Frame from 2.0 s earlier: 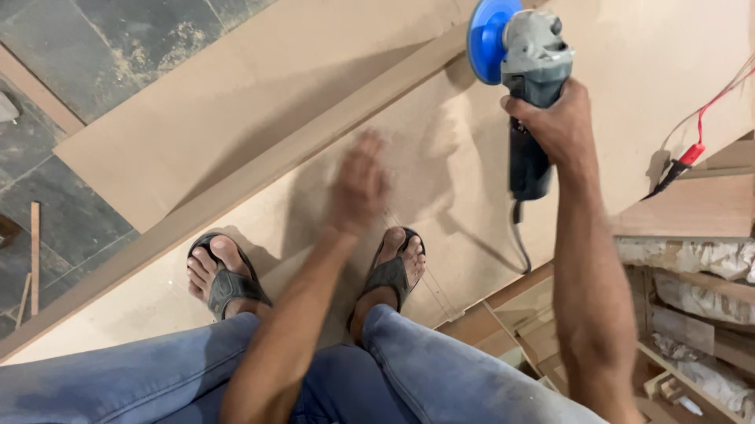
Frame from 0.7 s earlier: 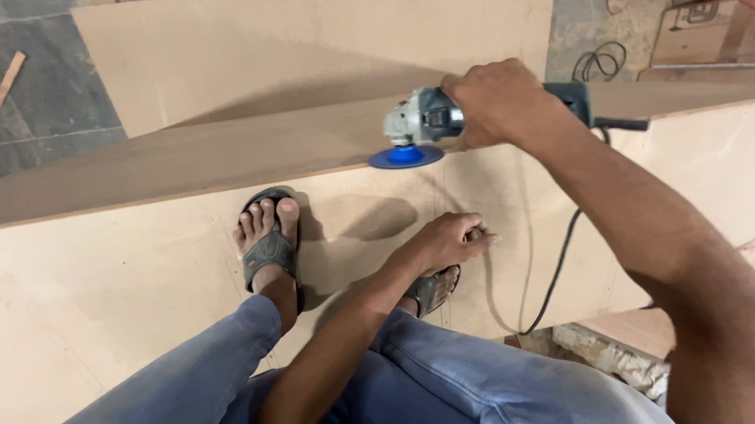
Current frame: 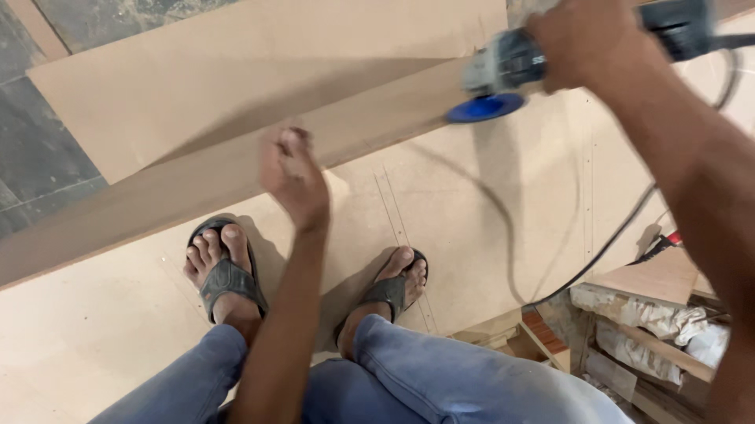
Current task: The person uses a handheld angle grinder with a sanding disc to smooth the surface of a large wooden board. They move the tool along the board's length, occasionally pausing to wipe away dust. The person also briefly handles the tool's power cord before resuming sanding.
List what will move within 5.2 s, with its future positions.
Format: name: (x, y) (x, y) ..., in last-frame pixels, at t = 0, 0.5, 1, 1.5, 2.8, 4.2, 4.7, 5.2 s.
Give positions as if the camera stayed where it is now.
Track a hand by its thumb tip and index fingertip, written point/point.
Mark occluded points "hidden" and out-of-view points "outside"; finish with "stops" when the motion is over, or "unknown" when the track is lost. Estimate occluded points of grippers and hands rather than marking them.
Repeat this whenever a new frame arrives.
angle grinder with blue sanding disc: (537, 59) (509, 74) (650, 87) (634, 195) (626, 186) (704, 307) (703, 328) (699, 386)
red and white socket on red wire: (674, 239) (674, 239) (674, 239) (674, 239) (674, 239) (674, 239) (736, 270) outside
black power cord with plug: (652, 251) (652, 251) (652, 251) (652, 251) (652, 251) (652, 251) (652, 251) (684, 289)
left hand: (293, 134)/(300, 129) (215, 112)/(207, 89) (371, 153)/(362, 141) (433, 105)/(425, 92) (418, 129)/(404, 131) (578, 244)/(598, 228) (629, 256)/(635, 252) (687, 277)/(685, 260)
right hand: (552, 89)/(538, 32) (517, 102)/(502, 53) (622, 84)/(653, 58) (648, 219)/(608, 186) (632, 192)/(607, 184) (691, 295)/(706, 298) (691, 316)/(700, 323) (724, 386)/(713, 382)

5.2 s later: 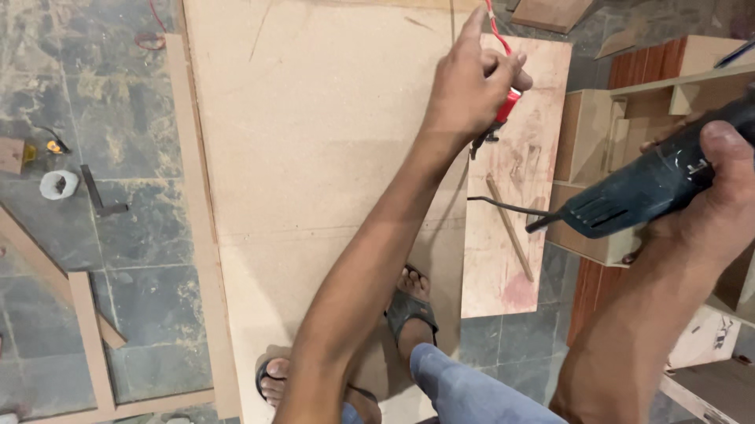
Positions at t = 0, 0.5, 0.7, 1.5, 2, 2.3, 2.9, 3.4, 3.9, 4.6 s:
angle grinder with blue sanding disc: (672, 171) (682, 175) (671, 175) (394, 159) (232, 207) (232, 194) (233, 188) (238, 174) (230, 93) (232, 168)
red and white socket on red wire: (508, 105) (540, 82) (529, 46) (388, 224) (409, 237) stops
black power cord with plug: (485, 135) (493, 224) (494, 228) (416, 210) (432, 227) stops
left hand: (516, 65)/(504, 37) (537, 82)/(559, 54) (535, 54)/(547, 17) (361, 208)/(355, 204) (384, 241)/(363, 214) (389, 230)/(375, 202) (381, 227)/(366, 194) (372, 236)/(364, 207) (374, 239)/(361, 208) (377, 234)/(363, 199)
right hand: (701, 143)/(699, 134) (678, 165)/(704, 147) (672, 171)/(691, 153) (382, 195)/(390, 151) (246, 229)/(238, 200) (237, 218)/(239, 187) (265, 208)/(247, 165) (277, 188)/(253, 144) (268, 120)/(247, 56) (270, 183)/(245, 136)

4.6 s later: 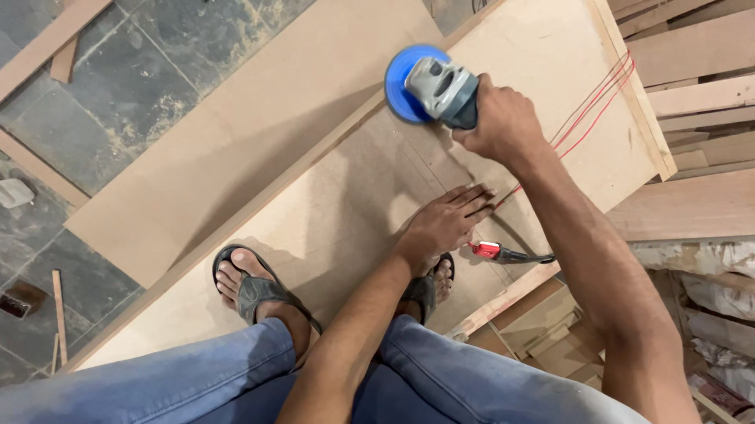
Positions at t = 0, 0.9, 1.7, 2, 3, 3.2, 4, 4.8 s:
angle grinder with blue sanding disc: (448, 97) (595, 11) outside outside (576, 21) (541, 45) (535, 52) (505, 59)
right hand: (460, 131)/(488, 91) (583, 48)/(620, 17) (620, 19)/outside (618, 29)/outside (565, 57)/(603, 9) (541, 82)/(583, 38) (536, 91)/(575, 50) (506, 103)/(546, 52)

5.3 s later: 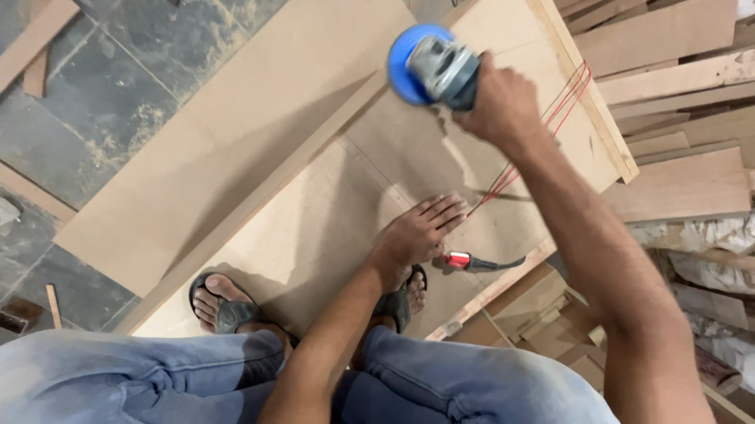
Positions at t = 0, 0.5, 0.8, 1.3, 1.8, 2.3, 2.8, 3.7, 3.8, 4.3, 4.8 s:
angle grinder with blue sanding disc: (451, 74) (472, 59) (430, 107) (464, 80) (487, 105) (536, 129) (574, 145) (574, 236) (538, 242) (497, 214) (482, 204)
red and white socket on red wire: (458, 260) (458, 260) (458, 260) (458, 260) (458, 260) (458, 260) (458, 260) (508, 140) (541, 115) (632, 175) (548, 216)
black power cord with plug: (483, 265) (483, 265) (483, 265) (483, 265) (483, 265) (483, 265) (483, 265) (483, 265) (483, 265) (483, 265) (453, 282)
left hand: (438, 252)/(460, 217) (439, 253)/(460, 215) (436, 244)/(454, 207) (438, 240)/(455, 204) (435, 233)/(455, 203) (430, 229)/(448, 205) (426, 229)/(447, 205) (491, 151)/(480, 137) (523, 128)/(514, 107) (612, 180)/(609, 164) (525, 221)/(537, 204)
right hand: (457, 120)/(488, 74) (471, 104)/(510, 63) (435, 144)/(464, 100) (467, 120)/(500, 82) (472, 127)/(493, 102) (526, 128)/(517, 129) (575, 139)/(551, 140) (535, 251)/(562, 236) (503, 263)/(528, 241) (467, 225)/(495, 198) (483, 273)/(463, 271)

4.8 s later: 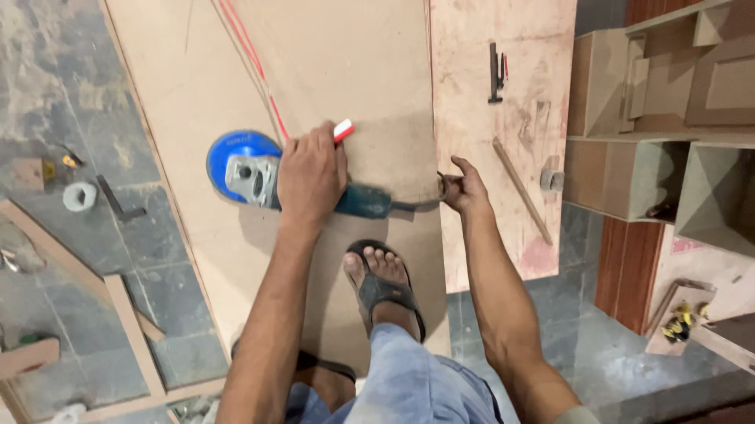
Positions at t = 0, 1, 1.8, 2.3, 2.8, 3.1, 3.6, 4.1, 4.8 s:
red and white socket on red wire: (341, 131) (404, 177) (342, 140) (416, 212) (284, 128) (165, 34) (358, 116) (396, 175) (380, 163)
black power cord with plug: (441, 186) (475, 104) (399, 202) (438, 114) (357, 122) (323, 126) (299, 90) (347, 73) (434, 137)
left hand: (342, 148)/(332, 125) (412, 187)/(400, 167) (346, 133)/(378, 120) (423, 222)/(422, 224) (284, 128)/(317, 112) (187, 43)/(217, 37) (373, 123)/(363, 119) (404, 174)/(405, 157) (390, 167)/(395, 153)
right hand: (459, 152)/(445, 166) (530, 57)/(504, 61) (404, 249)/(399, 229) (464, 11)/(423, 38) (354, 195)/(351, 190) (450, 239)/(452, 232) (456, 107)/(435, 107) (345, 83)/(338, 57) (422, 156)/(420, 133)

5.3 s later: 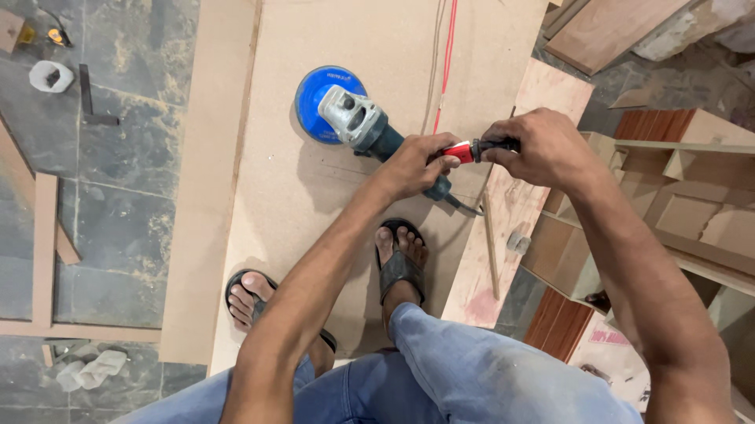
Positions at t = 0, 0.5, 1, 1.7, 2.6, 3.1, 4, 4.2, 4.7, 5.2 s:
red and white socket on red wire: (460, 152) (459, 155) (476, 153) (502, 102) (481, 91) (564, 92) (494, 70) (488, 77) (475, 84) (475, 74)
black power cord with plug: (491, 147) (487, 151) (542, 68) (433, 71) (387, 9) outside (447, 81) (441, 82) (442, 84) (446, 74)
left hand: (457, 160)/(461, 151) (456, 160)/(459, 150) (484, 141)/(489, 133) (477, 76)/(489, 98) (441, 31)/(445, 50) (379, 13)/outside (443, 88)/(444, 87) (440, 91)/(436, 99) (442, 90)/(428, 100) (446, 85)/(439, 100)
right hand: (488, 158)/(486, 143) (488, 160)/(485, 148) (535, 89)/(532, 80) (518, 97)/(526, 85) (466, 84)/(461, 72) (555, 90)/(566, 90) (492, 67)/(495, 54) (484, 83)/(489, 63) (470, 86)/(475, 71) (471, 73)/(472, 59)

